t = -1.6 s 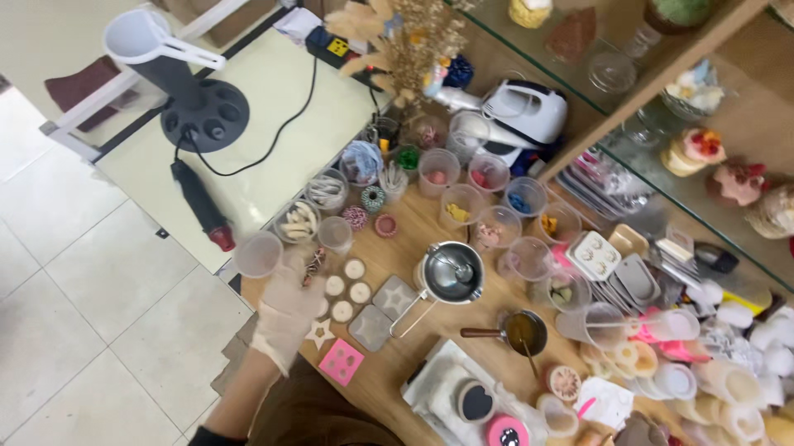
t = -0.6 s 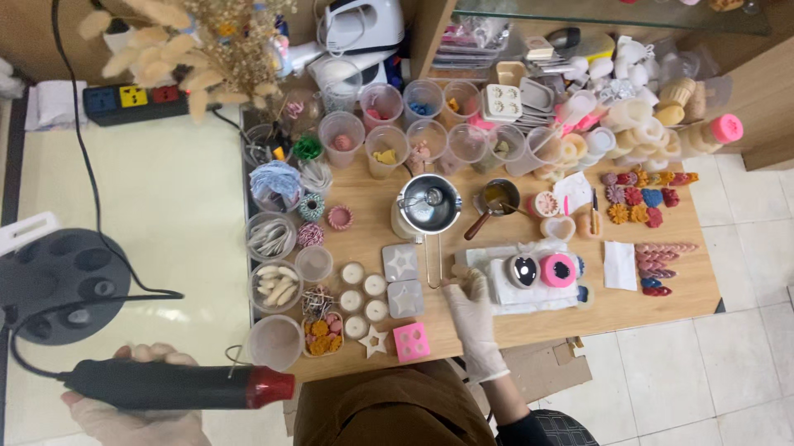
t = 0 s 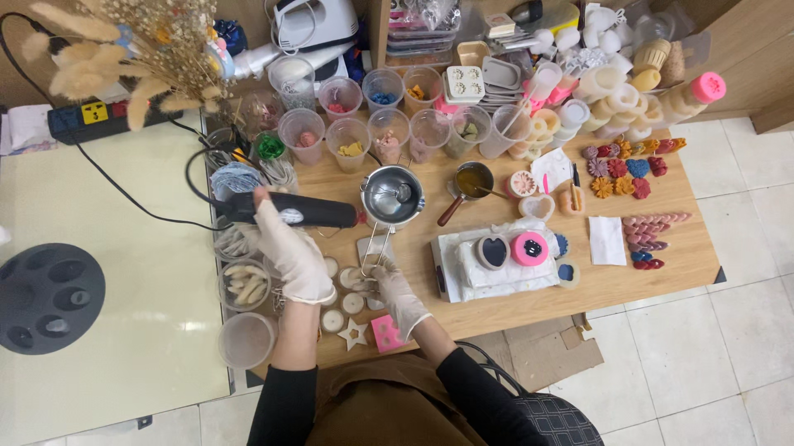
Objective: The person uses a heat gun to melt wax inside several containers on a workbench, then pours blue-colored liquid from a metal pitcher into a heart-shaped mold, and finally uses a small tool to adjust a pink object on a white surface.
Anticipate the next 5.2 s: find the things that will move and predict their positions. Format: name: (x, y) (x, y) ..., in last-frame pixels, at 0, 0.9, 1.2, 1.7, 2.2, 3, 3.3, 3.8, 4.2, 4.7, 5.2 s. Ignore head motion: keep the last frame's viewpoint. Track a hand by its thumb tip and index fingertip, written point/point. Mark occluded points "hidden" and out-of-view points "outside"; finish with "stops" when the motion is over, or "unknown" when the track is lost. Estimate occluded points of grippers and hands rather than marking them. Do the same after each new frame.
black heat gun with red nozzle: (295, 211) (318, 191) (342, 185) (408, 148) (401, 146) (400, 165) (402, 179) (400, 184) (401, 185) (405, 180) (408, 178)
steel melting pot with wire handle: (392, 196) (384, 193) (390, 192) (390, 191) (389, 191) (383, 210) stops
left hand: (258, 195)/(245, 192) (294, 172)/(287, 177) (352, 173)/(335, 162) (399, 237)/(362, 193) (374, 270)/(340, 237) (377, 369)/(347, 379) (334, 327)/(320, 346) (352, 366)/(390, 370) (364, 359)/(379, 356) (365, 356)/(377, 351) (353, 341)/(348, 335)
right hand: (375, 268)/(369, 261) (359, 273)/(353, 271) (376, 246)/(403, 189) (392, 162)/(407, 151) (389, 155)/(403, 152) (389, 168)/(401, 164) (388, 176)/(399, 166) (393, 180)/(403, 171) (398, 180)/(407, 172) (403, 174)/(413, 169) (404, 172)/(411, 168)

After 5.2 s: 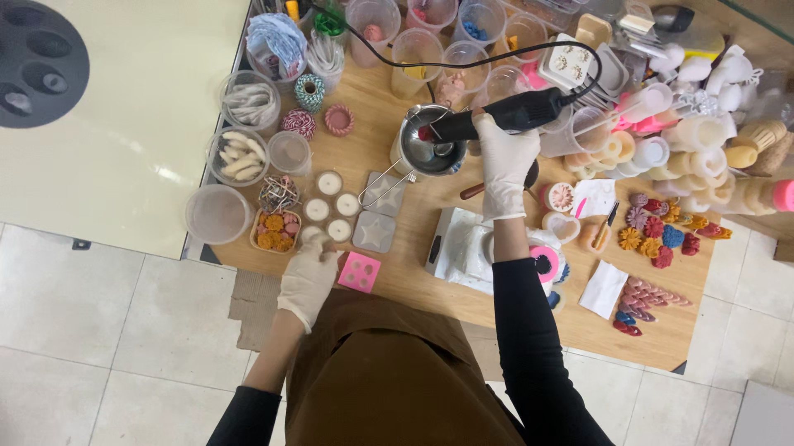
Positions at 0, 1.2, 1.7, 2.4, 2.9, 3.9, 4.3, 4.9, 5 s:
black heat gun with red nozzle: (491, 119) (436, 193) (406, 214) (401, 211) (397, 208) (411, 218) (427, 235) (430, 240) (434, 239)
steel melting pot with wire handle: (432, 140) (442, 135) (447, 127) (432, 131) (429, 129) (437, 132) (442, 132) stops
left hand: (331, 254)/(329, 245) (371, 186)/(371, 166) (381, 159)/(388, 178) (366, 166)/(372, 178) (364, 166)/(376, 176) (357, 167)/(357, 144) (360, 157)/(364, 117) (363, 148)/(370, 100) (367, 153)/(379, 107)
right hand: (480, 109)/(489, 108) (427, 199)/(432, 168) (397, 227)/(395, 196) (394, 221)/(393, 196) (395, 218)/(390, 190) (408, 224)/(403, 200) (424, 241)/(415, 221) (433, 248)/(417, 233) (436, 249)/(416, 233)

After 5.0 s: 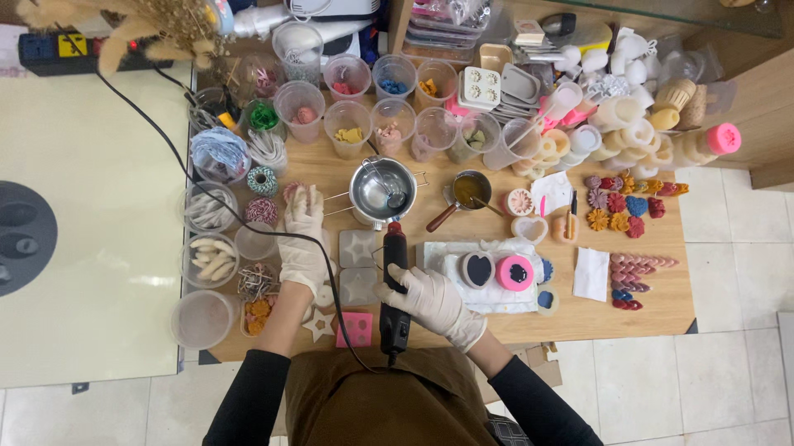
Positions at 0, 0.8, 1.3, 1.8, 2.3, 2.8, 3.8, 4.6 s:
left hand: (318, 228)/(314, 187) (349, 262)/(315, 220) (354, 285)/(322, 247) (358, 288)/(325, 253) (363, 295)/(335, 264) (366, 297)/(341, 272) (366, 294)/(345, 280) (367, 296)/(349, 292)

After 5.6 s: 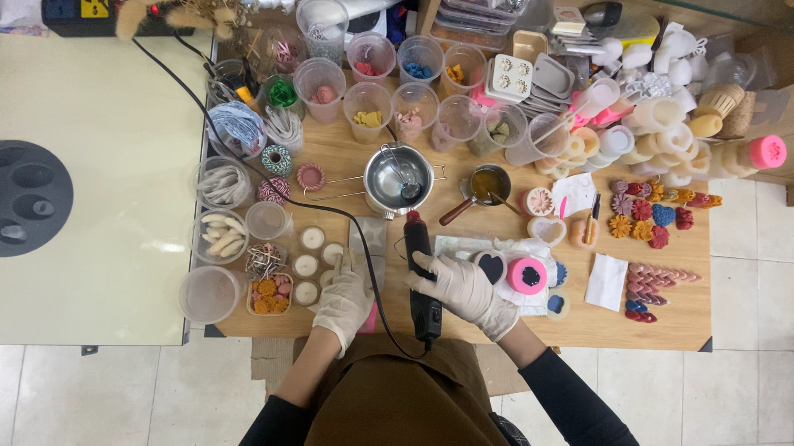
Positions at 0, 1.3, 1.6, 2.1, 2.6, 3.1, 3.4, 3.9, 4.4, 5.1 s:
black heat gun with red nozzle: (422, 278) (428, 271) (427, 272) (429, 275) (435, 269) (428, 273) (425, 275) (425, 269) (424, 251) (416, 214)
left hand: (372, 291)/(349, 279) (353, 221)/(327, 203) (352, 213)/(324, 178) (359, 207)/(320, 165) (352, 198)/(324, 149) (350, 200)/(323, 146) (350, 199)/(328, 145) (346, 201)/(329, 154) (376, 259)/(370, 245) (401, 274)/(389, 261)
right hand: (431, 283)/(409, 277) (438, 280)/(413, 271) (437, 280)/(413, 273) (439, 281)/(421, 274) (439, 279)/(423, 269) (436, 281)/(419, 271) (434, 282)/(415, 271) (435, 280)/(413, 264) (424, 255)/(421, 234) (422, 216)/(406, 195)

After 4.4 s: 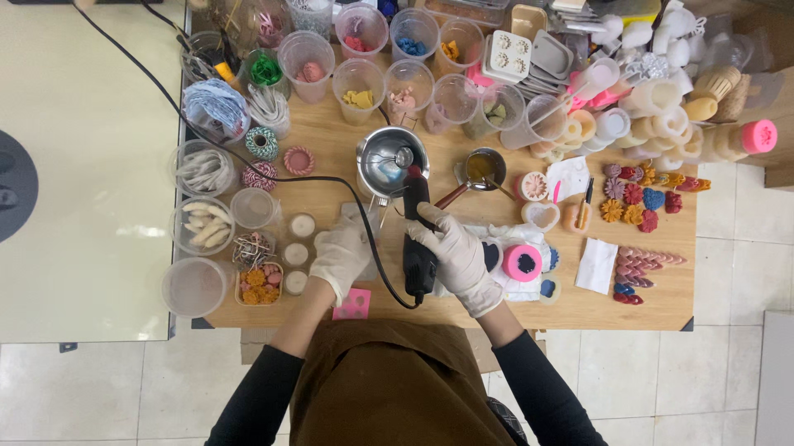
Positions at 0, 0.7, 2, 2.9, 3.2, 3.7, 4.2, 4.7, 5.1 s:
black heat gun with red nozzle: (418, 233) (410, 194) (406, 185) (440, 168) (435, 166) (440, 166) (434, 169) (437, 166) (425, 167)
steel melting pot with wire handle: (392, 162) (397, 157) (415, 154) stops
left hand: (368, 240)/(361, 225) (394, 254)/(381, 241) (382, 256)/(376, 240) (378, 263)/(369, 241) stops
right hand: (418, 238)/(415, 216) (415, 196)/(399, 174) (409, 191)/(397, 169) (419, 175)/(445, 152) (415, 172)/(440, 152) (419, 171)/(446, 151) (413, 175)/(435, 154) stops

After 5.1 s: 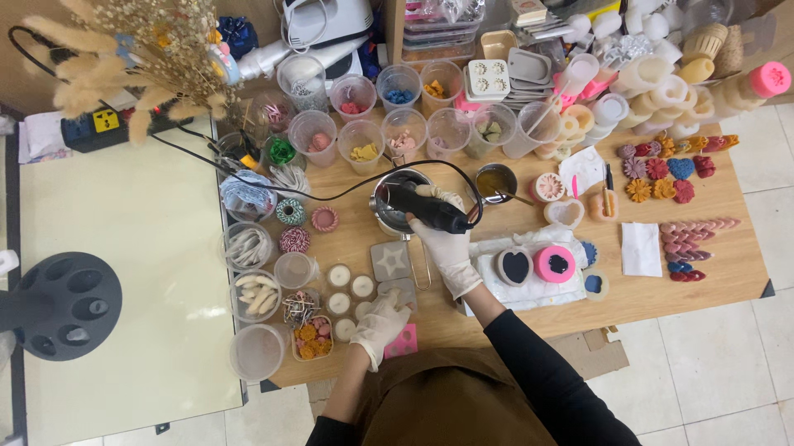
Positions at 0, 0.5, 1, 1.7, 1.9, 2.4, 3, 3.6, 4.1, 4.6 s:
black heat gun with red nozzle: (422, 208) (418, 208) (420, 212) (398, 236) (409, 233) (406, 233) (407, 235) (416, 236) (406, 236) (438, 200)
left hand: (406, 306)/(397, 289) (404, 308)/(397, 291) (405, 309)/(397, 295) (407, 311)/(396, 294) (401, 311)/(392, 290) (409, 310)/(396, 291) (410, 312)/(397, 295) (413, 313)/(403, 302) (416, 315)/(404, 301) (411, 281)/(414, 273)
right hand: (409, 216)/(427, 193) (403, 219)/(417, 195) (405, 221)/(416, 197) (402, 245)/(387, 224) (410, 231)/(401, 215) (407, 236)/(401, 214) (408, 238)/(400, 214) (411, 245)/(406, 217) (406, 247)/(395, 223) (421, 210)/(436, 183)

